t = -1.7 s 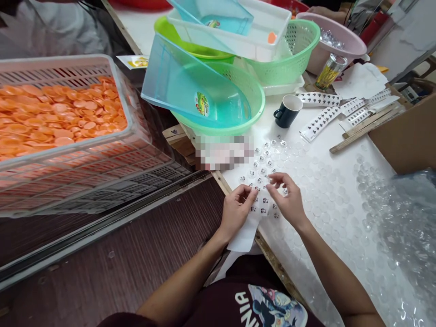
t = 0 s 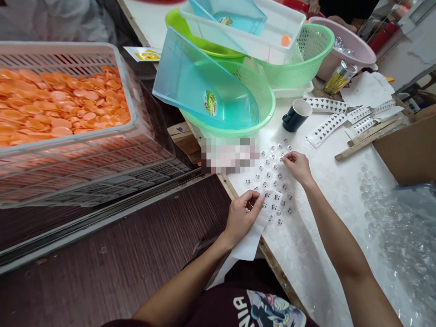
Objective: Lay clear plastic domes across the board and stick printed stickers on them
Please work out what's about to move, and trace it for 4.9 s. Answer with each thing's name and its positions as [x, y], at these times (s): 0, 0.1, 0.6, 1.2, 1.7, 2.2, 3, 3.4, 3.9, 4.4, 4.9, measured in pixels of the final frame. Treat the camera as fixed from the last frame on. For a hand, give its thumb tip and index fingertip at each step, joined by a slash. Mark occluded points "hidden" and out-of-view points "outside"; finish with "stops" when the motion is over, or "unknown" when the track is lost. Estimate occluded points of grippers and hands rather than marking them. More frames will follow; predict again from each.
white sticker strip with cartoon face prints: [255, 227] [255, 227] [254, 226] [251, 234] [253, 237] [253, 234] [253, 234] [253, 234] [253, 234] [251, 245] [251, 244]
right hand: [282, 158]/[283, 160] [281, 159]/[281, 161] [283, 160]/[283, 163] [275, 200]/[275, 201] [271, 194]/[275, 182] [293, 165]/[300, 157] [297, 165]/[297, 163] [290, 174]/[290, 176] [283, 186]/[283, 183] [276, 201]/[274, 201] [271, 197]/[275, 183]

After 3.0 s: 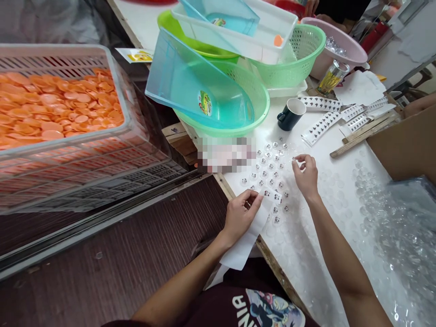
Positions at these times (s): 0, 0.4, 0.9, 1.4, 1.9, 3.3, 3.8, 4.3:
white sticker strip with cartoon face prints: [249, 232] [249, 232] [249, 232] [247, 243] [248, 241] [249, 234] [249, 235] [249, 239]
right hand: [292, 163]/[293, 161] [286, 172]/[286, 174] [279, 184]/[279, 181] [272, 199]/[270, 199] [266, 194]/[270, 180] [294, 162]/[293, 165] [290, 166]/[289, 165] [299, 171]/[295, 175]

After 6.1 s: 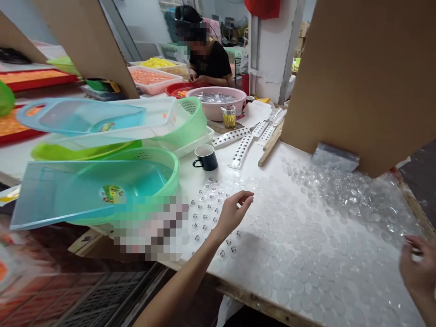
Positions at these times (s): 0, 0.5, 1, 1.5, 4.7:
left hand: [253, 198]/[255, 197] [241, 177]/[244, 179] stops

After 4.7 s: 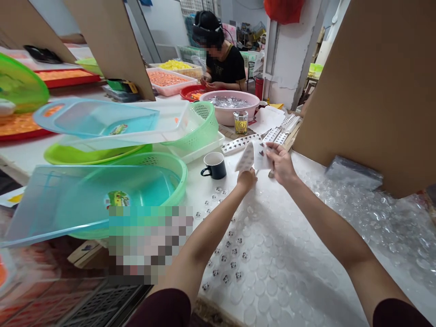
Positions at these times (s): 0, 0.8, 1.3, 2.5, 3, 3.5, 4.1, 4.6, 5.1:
white sticker strip with dark figure prints: [261, 154] [254, 160] [246, 166] [199, 325] [211, 310] [210, 305] [203, 298] [203, 300] [200, 304]
right hand: [263, 151]/[266, 145] [261, 162]/[263, 162] [248, 179]/[254, 169] [237, 257]/[243, 258] [238, 253]/[243, 235] [243, 185]/[247, 174] [244, 189]/[245, 170] [240, 187]/[242, 174] [233, 187]/[232, 176]

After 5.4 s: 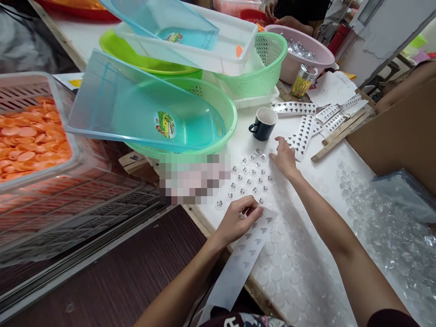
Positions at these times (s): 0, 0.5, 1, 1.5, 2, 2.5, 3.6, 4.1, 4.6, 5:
white sticker strip with dark figure prints: [240, 261] [241, 260] [243, 257] [224, 243] [230, 249] [244, 251] [245, 245] stops
left hand: [261, 207]/[255, 218] [261, 208]/[254, 218] [260, 205]/[252, 216] [252, 206]/[251, 207] [247, 216]/[253, 207] [251, 220]/[248, 227] [246, 219]/[241, 228] stops
right hand: [273, 154]/[274, 141] [273, 160]/[274, 162] [271, 162]/[270, 158] [252, 204]/[250, 191] [250, 223]/[254, 226] [261, 221]/[261, 223] [289, 153]/[297, 144] [282, 155]/[285, 144] [292, 148]/[293, 147] [288, 158]/[288, 159]

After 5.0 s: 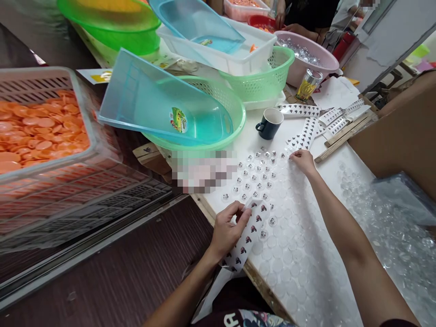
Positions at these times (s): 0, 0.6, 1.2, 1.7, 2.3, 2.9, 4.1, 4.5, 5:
white sticker strip with dark figure prints: [248, 235] [245, 235] [244, 244] [244, 244] [251, 235] [250, 235] [250, 234] [248, 234] [245, 243]
right hand: [291, 157]/[291, 158] [258, 208]/[262, 205] [265, 209]/[263, 207] [259, 201]/[263, 186] [278, 185]/[288, 173] [284, 160]/[289, 151] [290, 162]/[293, 158] [262, 210]/[265, 211] [263, 214]/[263, 213]

